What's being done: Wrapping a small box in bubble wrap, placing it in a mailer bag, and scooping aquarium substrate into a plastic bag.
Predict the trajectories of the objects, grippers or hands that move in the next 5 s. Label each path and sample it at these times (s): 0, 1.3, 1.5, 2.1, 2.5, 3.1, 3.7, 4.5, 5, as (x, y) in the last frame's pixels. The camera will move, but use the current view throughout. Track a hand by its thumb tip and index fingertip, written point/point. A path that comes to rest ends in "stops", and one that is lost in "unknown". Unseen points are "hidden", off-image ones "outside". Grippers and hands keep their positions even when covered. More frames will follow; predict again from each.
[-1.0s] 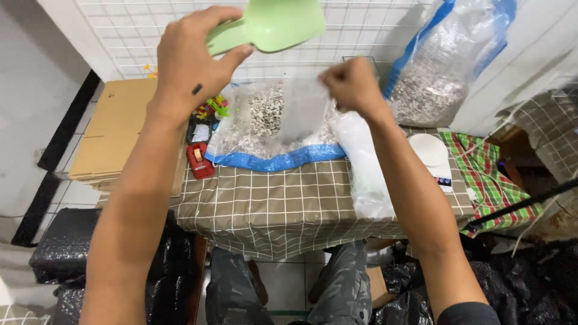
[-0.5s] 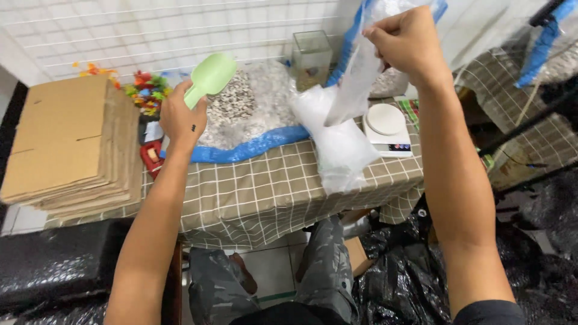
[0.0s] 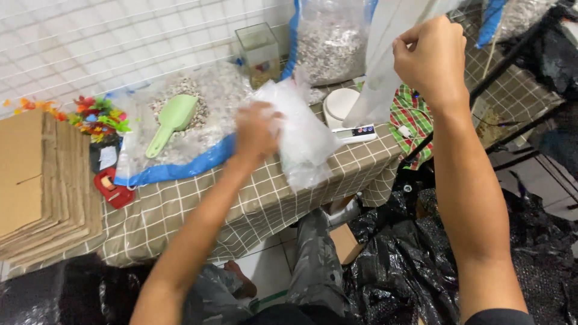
green plastic scoop: (174, 119) (174, 119) (174, 119) (174, 119) (174, 119) (174, 119) (174, 119) (162, 124) (170, 118)
long clear plastic bag with a little substrate: (379, 77) (414, 79) (392, 62) (367, 55) (364, 62) (359, 77) (358, 79) (358, 72) (360, 74)
left hand: (275, 125)/(281, 117) (308, 125)/(321, 119) (255, 149)/(264, 148) (240, 172)/(248, 170) (240, 172)/(247, 170) (239, 172)/(247, 171) (238, 171)/(246, 169) (148, 138)/(140, 132) (168, 128)/(155, 119)
right hand: (397, 41)/(397, 47) (433, 40)/(429, 44) (414, 26)/(415, 36) outside/(388, 22) (379, 12)/(378, 24) (377, 32)/(386, 40) (374, 33)/(389, 39) (381, 54)/(385, 36) (381, 53)/(387, 34)

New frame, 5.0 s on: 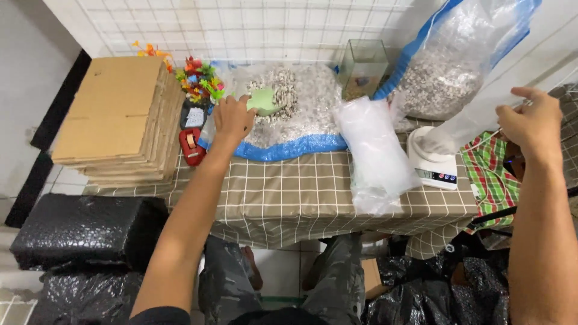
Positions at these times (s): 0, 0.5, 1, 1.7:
green plastic scoop: (259, 101) (253, 100) (245, 104) (254, 95)
left hand: (256, 110)/(248, 98) (242, 113)/(237, 102) (232, 114)/(226, 101) (238, 106)/(234, 92)
right hand: (501, 108)/(515, 92) (507, 107)/(520, 89) (502, 103)/(509, 97) (501, 121)/(486, 99)

